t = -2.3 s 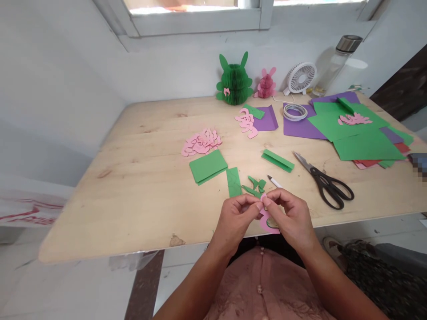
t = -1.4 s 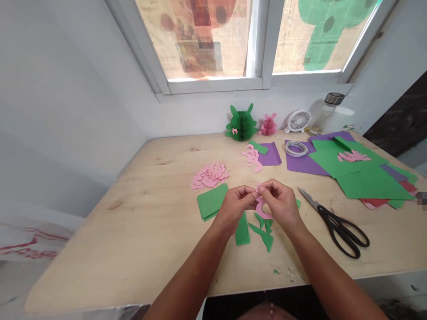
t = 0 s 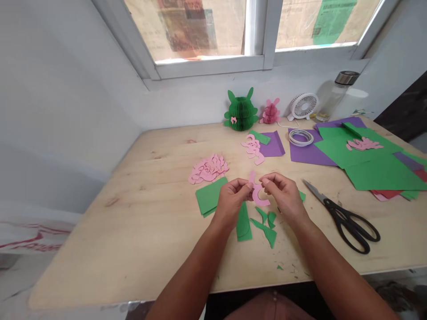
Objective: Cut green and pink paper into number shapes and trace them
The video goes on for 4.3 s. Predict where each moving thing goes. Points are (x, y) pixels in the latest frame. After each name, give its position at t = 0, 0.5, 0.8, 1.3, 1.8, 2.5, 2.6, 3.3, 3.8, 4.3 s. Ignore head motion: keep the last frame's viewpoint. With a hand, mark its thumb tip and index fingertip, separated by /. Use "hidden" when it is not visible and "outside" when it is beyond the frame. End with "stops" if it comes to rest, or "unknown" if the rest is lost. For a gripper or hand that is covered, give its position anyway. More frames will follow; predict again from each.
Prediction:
right hand: (262, 180)/(261, 185) (258, 185)/(260, 191) (258, 185)/(261, 192) (257, 186)/(260, 192) (260, 185)/(261, 192) (259, 185)/(261, 192) (259, 185)/(260, 192) (258, 189)/(259, 193) stops

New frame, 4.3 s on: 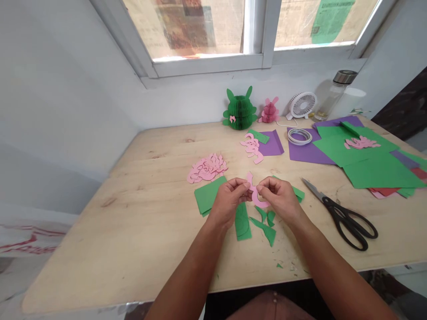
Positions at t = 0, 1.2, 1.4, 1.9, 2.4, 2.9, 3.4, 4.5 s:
pink paper number 3 template: (255, 192) (252, 186) (252, 186) (251, 185) (248, 185) (249, 189) (247, 186) (243, 187)
black-handled scissors: (335, 211) (335, 211) (335, 209) (337, 196) (306, 188) (284, 201) (276, 212) (279, 217)
left hand: (253, 184)/(249, 188) (249, 180)/(246, 184) (249, 181)/(246, 185) (248, 179)/(244, 184) (244, 179)/(241, 182) (244, 182)/(243, 187) stops
right hand: (256, 188)/(259, 193) (343, 224)/(340, 208) (346, 220)/(341, 204) (345, 214)/(331, 196) (318, 210)/(295, 188) (282, 215)/(284, 187) (281, 228)/(278, 199) (289, 233)/(281, 207)

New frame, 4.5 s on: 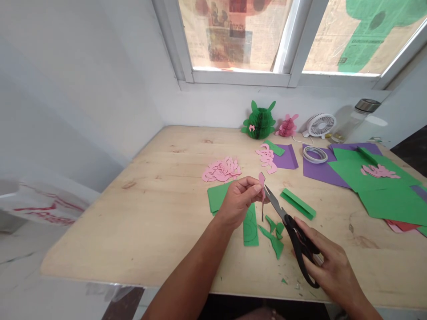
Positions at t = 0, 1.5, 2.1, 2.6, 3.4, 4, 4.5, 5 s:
pink paper number 3 template: (263, 192) (259, 183) (266, 189) (268, 192) (265, 190) (264, 186) stops

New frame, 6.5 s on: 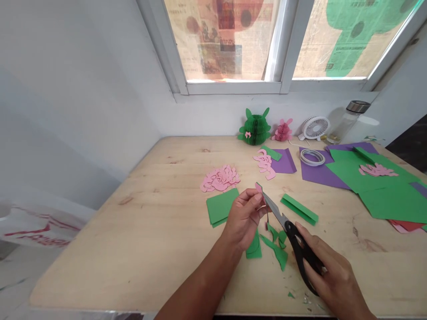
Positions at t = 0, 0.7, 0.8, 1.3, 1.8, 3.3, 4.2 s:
pink paper number 3 template: (262, 199) (267, 202) (267, 202) (269, 203) (270, 204) (263, 198) (262, 197)

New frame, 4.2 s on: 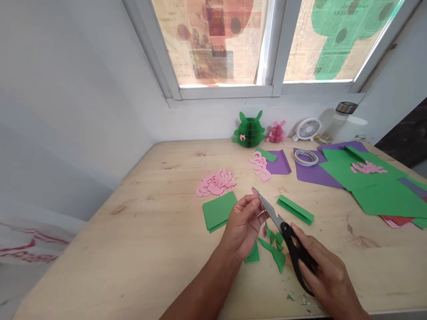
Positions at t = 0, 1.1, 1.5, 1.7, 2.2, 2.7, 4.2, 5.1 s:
pink paper number 3 template: (258, 199) (276, 251) stops
green paper number 3 cutout: hidden (271, 212) (261, 206) (260, 205) (259, 205) (260, 208) (262, 205) (271, 210)
black-handled scissors: (288, 236) (292, 242) (290, 240) (290, 240) (288, 239) (287, 238) (287, 237) (315, 239)
right hand: (300, 256)/(293, 227) (298, 258)/(291, 231) (298, 259)/(290, 230) (299, 258)/(290, 230) (298, 258)/(290, 230) (300, 259)/(292, 230) (298, 257)/(291, 230) (313, 258)/(308, 227)

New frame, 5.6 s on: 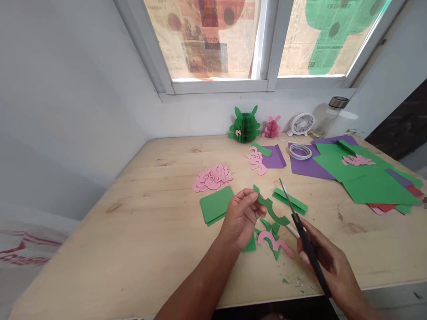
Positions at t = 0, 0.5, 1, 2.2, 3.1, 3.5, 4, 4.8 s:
green paper number 3 cutout: (268, 205) (266, 202) (268, 205) (277, 234) (276, 235) (274, 231) (267, 226) (265, 229)
black-handled scissors: (301, 231) (301, 210) (306, 223) (298, 233) (298, 234) (297, 231) (328, 255) (311, 275)
left hand: (261, 194)/(254, 198) (259, 192)/(254, 194) (262, 195)/(259, 197) (282, 233)/(275, 242) (285, 243)/(277, 246) (281, 242)/(274, 246) (272, 239)/(264, 242) (266, 241)/(259, 244)
right hand: (298, 248)/(295, 218) (311, 221)/(304, 199) (303, 237)/(297, 210) (286, 250)/(287, 219) (288, 249)/(289, 218) (288, 246)/(289, 217) (330, 284)/(310, 238) (313, 305)/(299, 254)

